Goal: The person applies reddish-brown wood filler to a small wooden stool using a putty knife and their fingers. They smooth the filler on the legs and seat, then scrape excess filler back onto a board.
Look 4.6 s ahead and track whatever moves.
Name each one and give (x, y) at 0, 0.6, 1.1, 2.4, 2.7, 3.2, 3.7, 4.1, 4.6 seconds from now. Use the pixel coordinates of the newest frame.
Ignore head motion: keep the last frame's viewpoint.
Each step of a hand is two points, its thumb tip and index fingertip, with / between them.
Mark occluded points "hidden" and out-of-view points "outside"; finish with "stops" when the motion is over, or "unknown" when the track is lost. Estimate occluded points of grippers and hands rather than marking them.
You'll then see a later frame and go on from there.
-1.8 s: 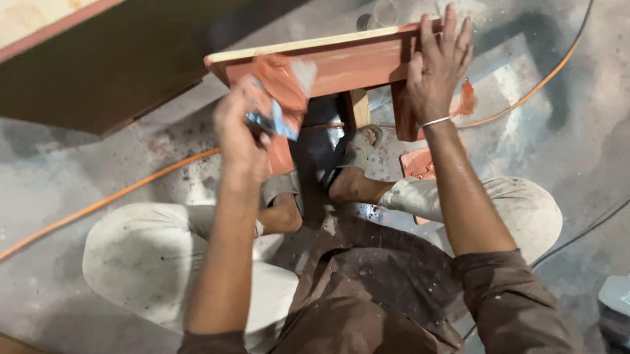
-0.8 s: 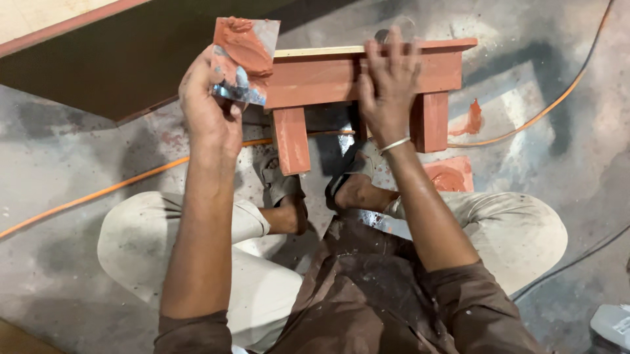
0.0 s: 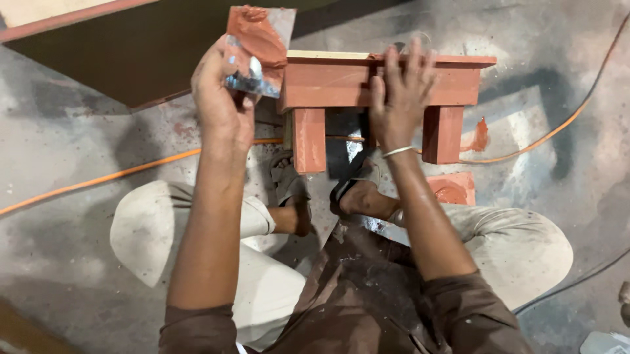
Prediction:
flat metal putty knife: (258, 51) (251, 62) (243, 60) (282, 123) (240, 90) (256, 79) (372, 188) (397, 245) (393, 268)
left hand: (227, 58)/(233, 64) (220, 70)/(224, 71) (215, 68)/(219, 70) (245, 103)/(264, 89) (209, 91)/(234, 61) (228, 83)/(253, 52) (353, 169)/(370, 163) (387, 223)/(406, 217) (383, 246)/(395, 246)
right hand: (374, 76)/(389, 44) (318, 97)/(339, 54) (301, 90)/(306, 52) (318, 104)/(290, 69) (324, 90)/(294, 49) (423, 107)/(424, 57) (459, 180)/(455, 147) (452, 252)/(447, 213) (412, 299)/(394, 268)

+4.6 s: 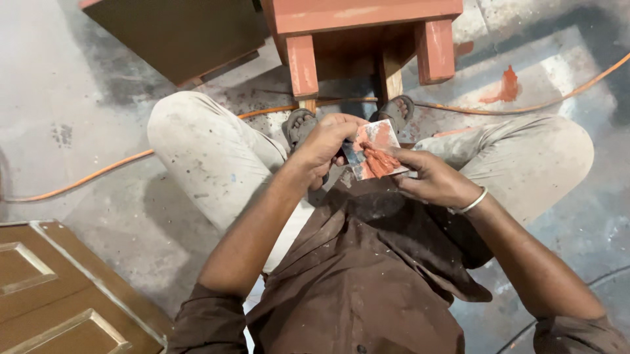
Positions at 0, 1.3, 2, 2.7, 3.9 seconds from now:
flat metal putty knife: (374, 150) (385, 67) (476, 23) (471, 161) (468, 168)
left hand: (361, 127)/(374, 129) (365, 48)/(389, 41) (443, 51)/(445, 44) (455, 98)/(460, 108) (418, 112)/(422, 117)
right hand: (397, 181)/(375, 150) (430, 68)/(419, 27) (481, 39)/(467, 46) (481, 173)/(481, 174) (470, 174)/(470, 171)

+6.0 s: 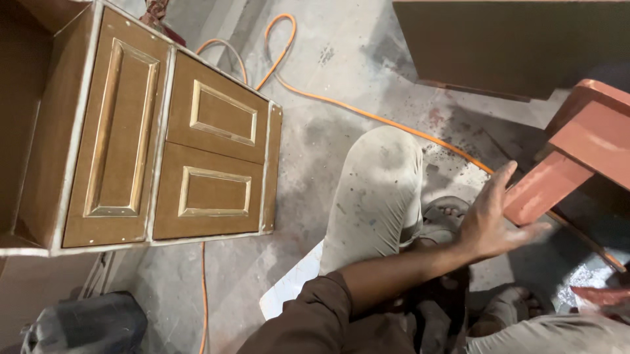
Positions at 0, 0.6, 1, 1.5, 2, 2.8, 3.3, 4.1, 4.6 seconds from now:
small reddish-brown wooden stool with white top: (596, 148) (577, 137) outside outside outside outside outside outside outside
flat metal putty knife: hidden (585, 267) (573, 199) (535, 217) hidden hidden hidden hidden hidden
left hand: (550, 228)/(507, 169) (540, 224)/(504, 159) (595, 175)/(563, 119) (607, 160)/(582, 103) (617, 161)/(589, 96) (623, 163)/(582, 96) (628, 162)/(589, 92) (621, 162)/(583, 97) (620, 166)/(584, 100)

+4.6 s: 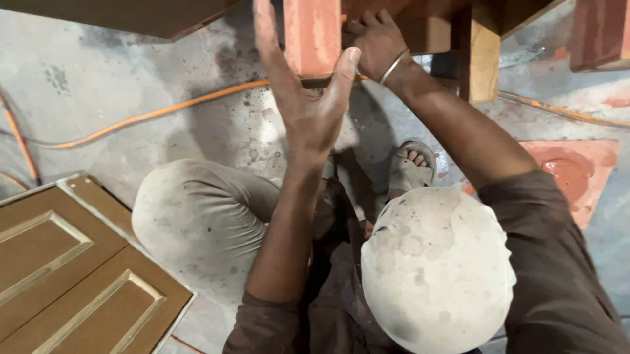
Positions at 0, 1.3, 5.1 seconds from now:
small reddish-brown wooden stool with white top: (443, 22) (434, 21) (423, 21)
left hand: (353, 57)/(266, 17) (364, 45)/(335, 3) outside
right hand: (347, 65)/(340, 40) (517, 100)/(515, 89) (565, 205)/(563, 205)

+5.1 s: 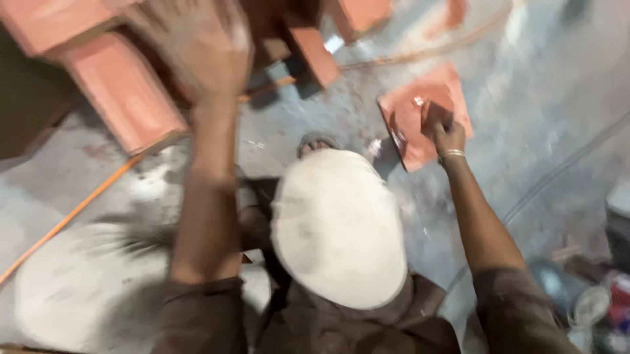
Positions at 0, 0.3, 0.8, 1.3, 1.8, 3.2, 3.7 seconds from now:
small reddish-brown wooden stool with white top: (231, 34) (223, 46) (240, 80) (268, 73) (263, 80) (199, 255) outside
flat metal putty knife: (434, 117) (426, 130) (420, 145) (417, 141) (415, 137) stops
left hand: outside (258, 70)/(223, 32) (274, 117)/(252, 78) (216, 124)/(158, 91) (67, 44)/(80, 57) outside outside
right hand: (436, 121)/(436, 122) (435, 130)/(438, 127) (420, 148)/(427, 146) (491, 29)/(453, 29) outside (226, 109)/(225, 84) (274, 345)/(254, 327)

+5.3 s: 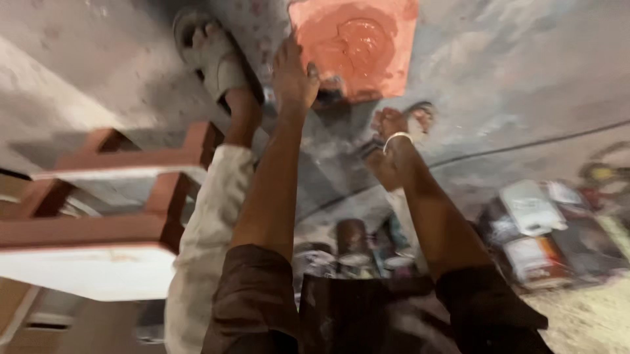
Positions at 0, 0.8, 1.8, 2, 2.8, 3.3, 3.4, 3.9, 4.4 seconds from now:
flat metal putty knife: (330, 88) (403, 164) outside hidden hidden hidden hidden hidden hidden
square board with reddish filler: (354, 44) (423, 123) hidden hidden hidden hidden hidden hidden hidden
left hand: (312, 57)/(292, 28) (378, 123)/(374, 118) unknown
right hand: (377, 110)/(376, 103) (425, 145)/(424, 125) outside unknown

